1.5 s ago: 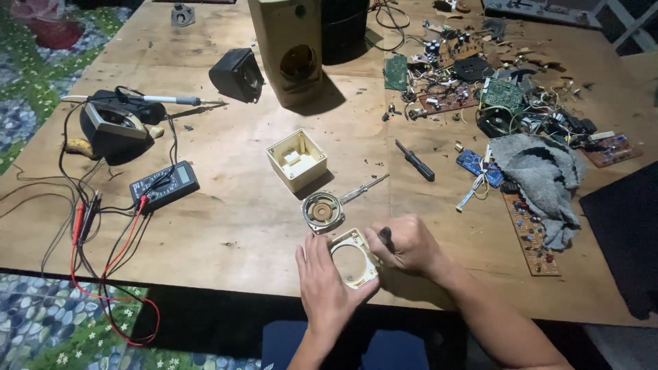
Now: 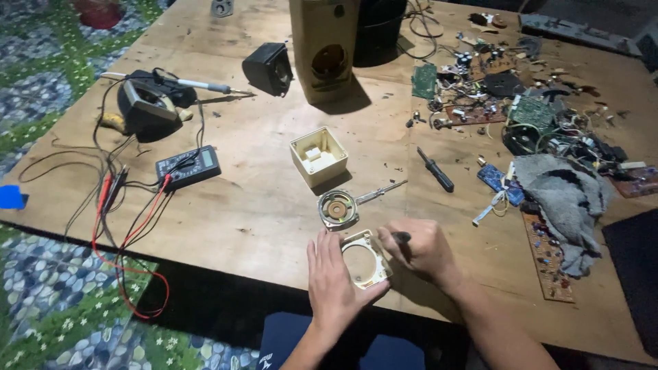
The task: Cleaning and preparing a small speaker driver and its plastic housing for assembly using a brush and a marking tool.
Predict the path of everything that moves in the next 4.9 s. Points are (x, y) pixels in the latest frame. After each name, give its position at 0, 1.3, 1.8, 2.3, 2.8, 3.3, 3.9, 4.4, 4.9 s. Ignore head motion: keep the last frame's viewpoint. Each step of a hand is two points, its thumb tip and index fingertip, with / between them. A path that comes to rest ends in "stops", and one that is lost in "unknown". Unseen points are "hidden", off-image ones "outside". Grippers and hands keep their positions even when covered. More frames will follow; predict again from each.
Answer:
right hand: (381, 231)/(393, 245) (383, 231)/(392, 242) (386, 236)/(404, 255) (384, 233)/(395, 246) (388, 230)/(408, 249) (387, 237)/(404, 254) (385, 235)/(398, 251) (384, 230)/(396, 245) (387, 239)/(406, 257)

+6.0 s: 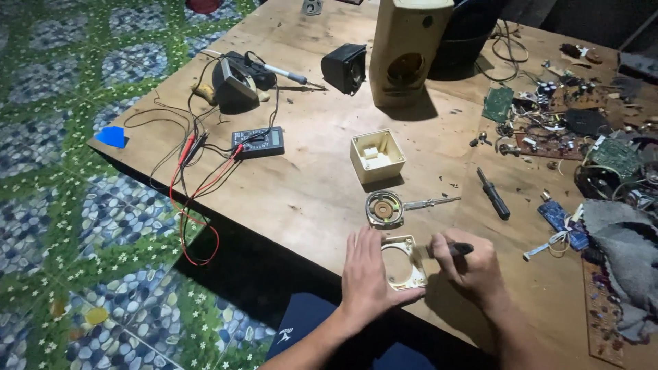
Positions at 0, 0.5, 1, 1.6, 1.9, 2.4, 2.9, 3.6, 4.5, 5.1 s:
cream plastic speaker frame with round opening: (398, 265) (395, 265) (396, 265) (397, 265) (396, 263) (401, 266) (405, 276) (403, 268) (411, 275) (412, 273)
small black-handled brush: (450, 251) (443, 252) (444, 251) (449, 252) (433, 238) (420, 249) (418, 252) (458, 243) (456, 263) (451, 261)
left hand: (422, 288)/(381, 231) (417, 286)/(379, 233) (419, 287)/(383, 235) (420, 288)/(381, 234) (424, 284)/(378, 233) (427, 297)/(393, 232) (420, 327)/(398, 236) (427, 289)/(390, 234) (432, 298)/(400, 243) (435, 298)/(404, 243)
right hand: (438, 237)/(438, 255) (431, 241)/(443, 266) (431, 242)/(438, 261) (435, 246)/(447, 269) (437, 246)/(431, 228) (423, 263)/(417, 246) (429, 263)/(410, 243) (445, 237)/(444, 242) (441, 252)/(453, 268) (435, 252)/(450, 271)

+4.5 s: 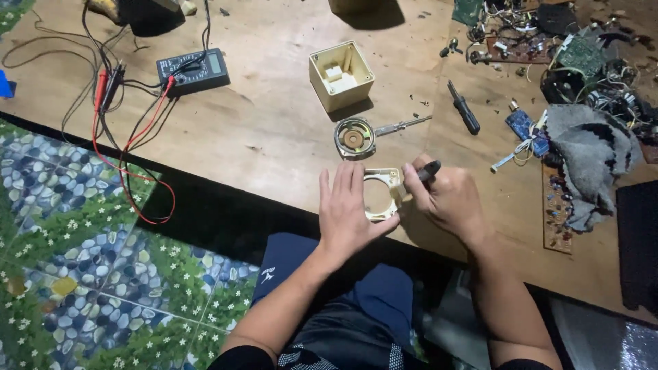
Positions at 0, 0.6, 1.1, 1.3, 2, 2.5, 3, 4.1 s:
small black-handled brush: (421, 178) (415, 176) (415, 173) (417, 172) (418, 172) (411, 183) (401, 184) (415, 183)
left hand: (397, 215)/(364, 165) (400, 215)/(367, 164) (397, 210)/(368, 161) (397, 211)/(368, 161) (397, 212)/(365, 157) (388, 215)/(362, 161) (381, 227)/(368, 163) (389, 231)/(370, 167)
right hand: (405, 168)/(417, 183) (400, 169)/(414, 186) (400, 166)/(414, 183) (410, 158)/(418, 182) (401, 165)/(415, 185) (393, 179)/(400, 193) (384, 181)/(386, 199) (394, 180)/(395, 196)

